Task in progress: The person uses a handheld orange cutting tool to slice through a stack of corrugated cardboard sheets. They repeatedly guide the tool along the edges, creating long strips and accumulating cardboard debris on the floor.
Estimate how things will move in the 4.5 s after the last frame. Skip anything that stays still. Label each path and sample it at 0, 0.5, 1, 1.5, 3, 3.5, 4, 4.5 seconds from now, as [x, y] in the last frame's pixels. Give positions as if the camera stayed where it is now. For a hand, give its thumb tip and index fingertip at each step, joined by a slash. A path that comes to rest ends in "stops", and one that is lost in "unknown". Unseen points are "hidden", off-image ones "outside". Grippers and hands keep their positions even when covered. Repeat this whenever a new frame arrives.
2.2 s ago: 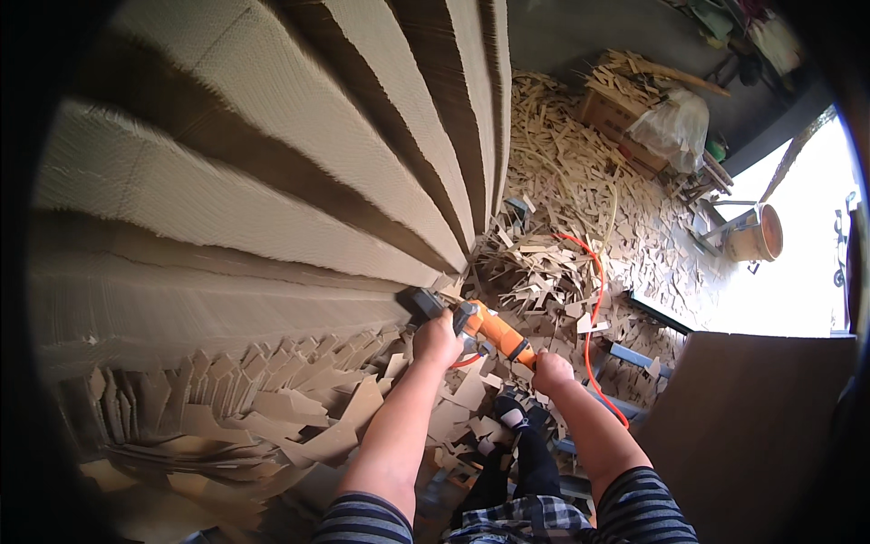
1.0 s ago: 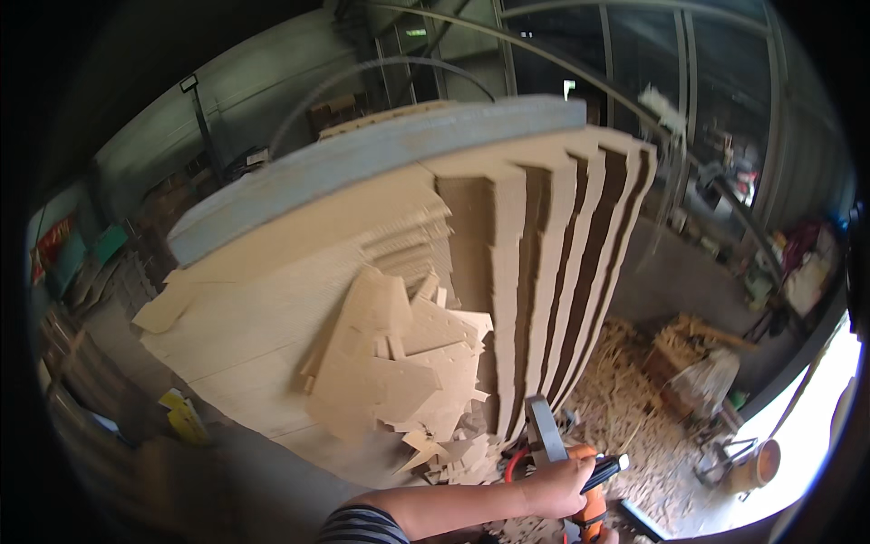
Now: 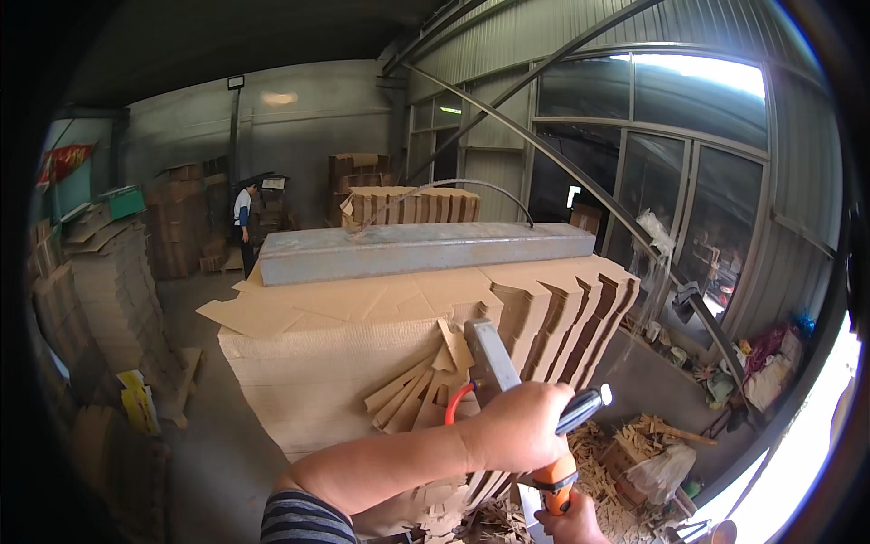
orange pneumatic cutting tool: [546, 456] [531, 460] [494, 494] [497, 482] [468, 534] [466, 535] [462, 543] [512, 532]
left hand: [557, 436]/[574, 407] [540, 451]/[553, 422] [498, 498]/[503, 475] [503, 488]/[509, 463] [467, 536]/[463, 524] [460, 534]/[455, 526] [462, 537]/[451, 531] [513, 535]/[508, 521]
right hand: [541, 513]/[551, 504] [517, 524]/[527, 512] outside/[502, 543] [494, 533]/[500, 526] outside outside outside outside

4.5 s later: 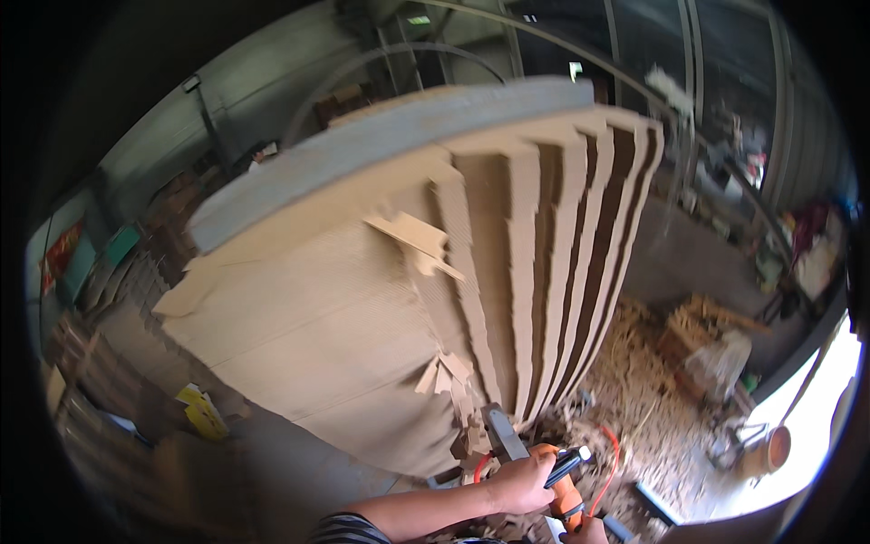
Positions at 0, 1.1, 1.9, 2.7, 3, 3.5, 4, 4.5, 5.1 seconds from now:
orange pneumatic cutting tool: [555, 476] [422, 349] [403, 332] [404, 335] [341, 268] [340, 244] [343, 235] [297, 214] [352, 313]
left hand: [549, 490]/[545, 470] [292, 215]/[292, 208] [293, 186]/[294, 182] [305, 151]/[297, 147] [271, 69]/[260, 71] [269, 54]/[251, 70] [284, 33]/[276, 45] [270, 47]/[259, 59] [296, 122]/[288, 126]
right hand: [565, 534]/[571, 522] outside/[609, 514] outside/[601, 511] outside/[597, 518] outside/[630, 537] outside/[668, 528] outside/[683, 526] outside/[634, 542] outside/[579, 532]

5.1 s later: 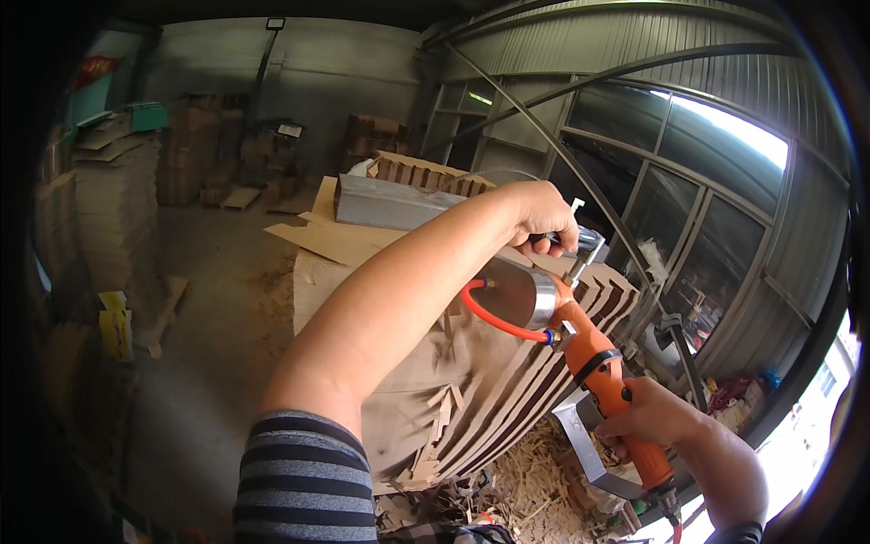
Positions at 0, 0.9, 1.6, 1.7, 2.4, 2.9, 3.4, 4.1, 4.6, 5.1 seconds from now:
orange pneumatic cutting tool: [571, 320] [558, 343] [534, 375] [530, 382] [507, 406] [488, 423] [473, 437] [455, 449] [449, 462] [439, 469]
left hand: [573, 249]/[567, 246] [567, 278]/[564, 277] [535, 332]/[538, 323] [532, 342]/[536, 331] [506, 380]/[513, 366] [476, 399]/[485, 385] [468, 411]/[469, 397] [448, 428]/[449, 415] [444, 440]/[444, 428] [428, 454]/[426, 444]
right hand: [605, 434]/[609, 423] [579, 460]/[588, 447] [538, 482]/[544, 467] [530, 488]/[537, 473] [506, 499]/[517, 487] [484, 507]/[498, 495] [467, 509]/[479, 502] [452, 517]/[462, 512] [449, 521]/[457, 517] [443, 528]/[450, 523]

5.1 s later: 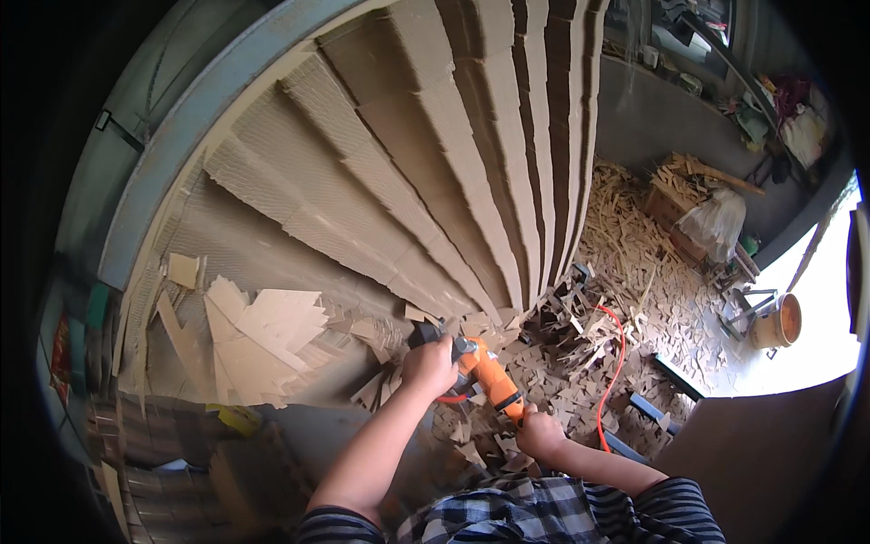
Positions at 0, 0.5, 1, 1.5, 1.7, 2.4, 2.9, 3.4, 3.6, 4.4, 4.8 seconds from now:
orange pneumatic cutting tool: [481, 364] [490, 368] [496, 369] [500, 369] [502, 372] [505, 366] [545, 410] [599, 436] outside [327, 531] [359, 506]
flat die-cut cardboard sheet: [126, 336] [126, 336] [126, 336] [126, 336] [126, 336] [126, 336] [126, 336] [126, 336] [126, 336] [126, 336] [115, 312]
left hand: [452, 363]/[444, 350] [465, 362]/[459, 347] [472, 364]/[466, 353] [478, 366]/[472, 355] [479, 367]/[473, 356] [488, 355]/[486, 344] [538, 405]/[533, 393] [525, 541]/[525, 500] unknown
right hand: [524, 430]/[533, 417] [528, 428]/[535, 417] [531, 422]/[537, 413] [535, 417]/[542, 407] [534, 419]/[542, 408] [536, 412]/[542, 404] [573, 437]/[579, 426] [646, 467]/[653, 436] [649, 519]/[667, 486] [357, 524]/[328, 497] [118, 316]/[116, 296]

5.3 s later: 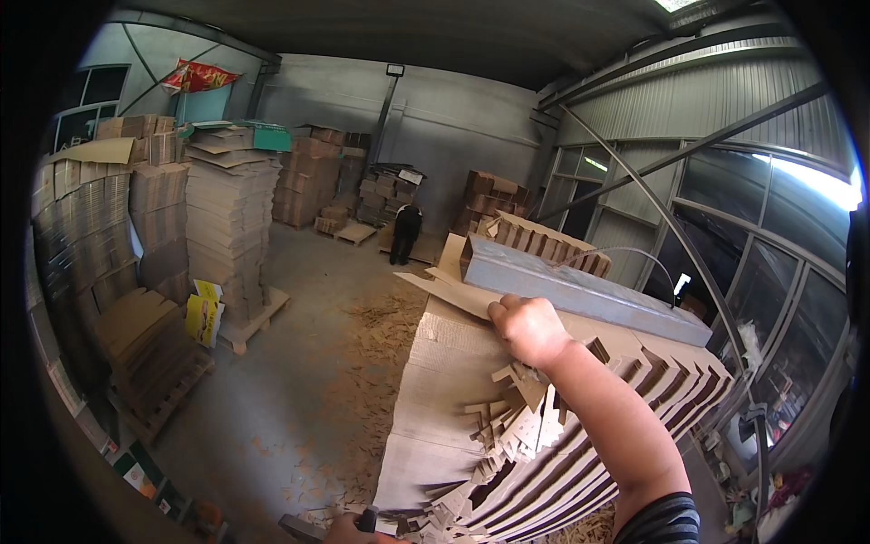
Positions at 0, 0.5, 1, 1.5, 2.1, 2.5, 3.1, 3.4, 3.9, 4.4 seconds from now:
orange pneumatic cutting tool: [370, 524] [380, 535] outside outside hidden hidden hidden hidden hidden hidden
flat die-cut cardboard sheet: [455, 292] [452, 290] [493, 271] [465, 281] [460, 293] [454, 287] [463, 262] [472, 269] [470, 280] [473, 281]
left hand: [385, 540]/[377, 531] outside outside/[376, 538] outside outside/[375, 535] outside/[376, 537] outside/[367, 540] unknown
right hand: [507, 325]/[504, 318] [504, 323]/[500, 321] [535, 295]/[538, 278] [514, 304]/[518, 302] [510, 308]/[512, 305] [506, 298]/[508, 301] [498, 292]/[506, 288] [502, 300]/[511, 289] [549, 339]/[552, 327] [554, 320]/[554, 317]

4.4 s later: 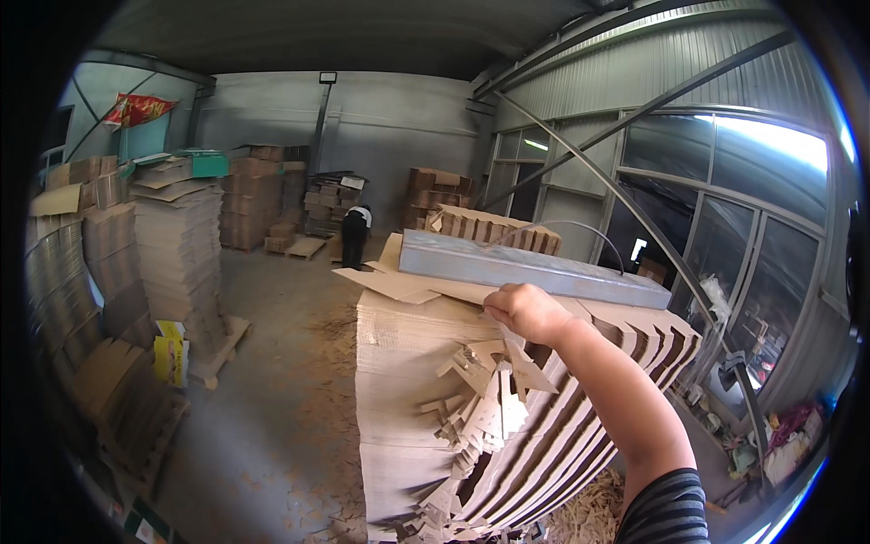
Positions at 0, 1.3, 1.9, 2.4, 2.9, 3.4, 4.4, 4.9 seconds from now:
orange pneumatic cutting tool: hidden hidden hidden hidden outside outside outside [651, 462]
right hand: [494, 312]/[495, 309] [441, 316]/[443, 307] [447, 315]/[448, 311] [440, 317]/[440, 309] [445, 318]/[443, 309] [452, 315]/[444, 311] outside outside

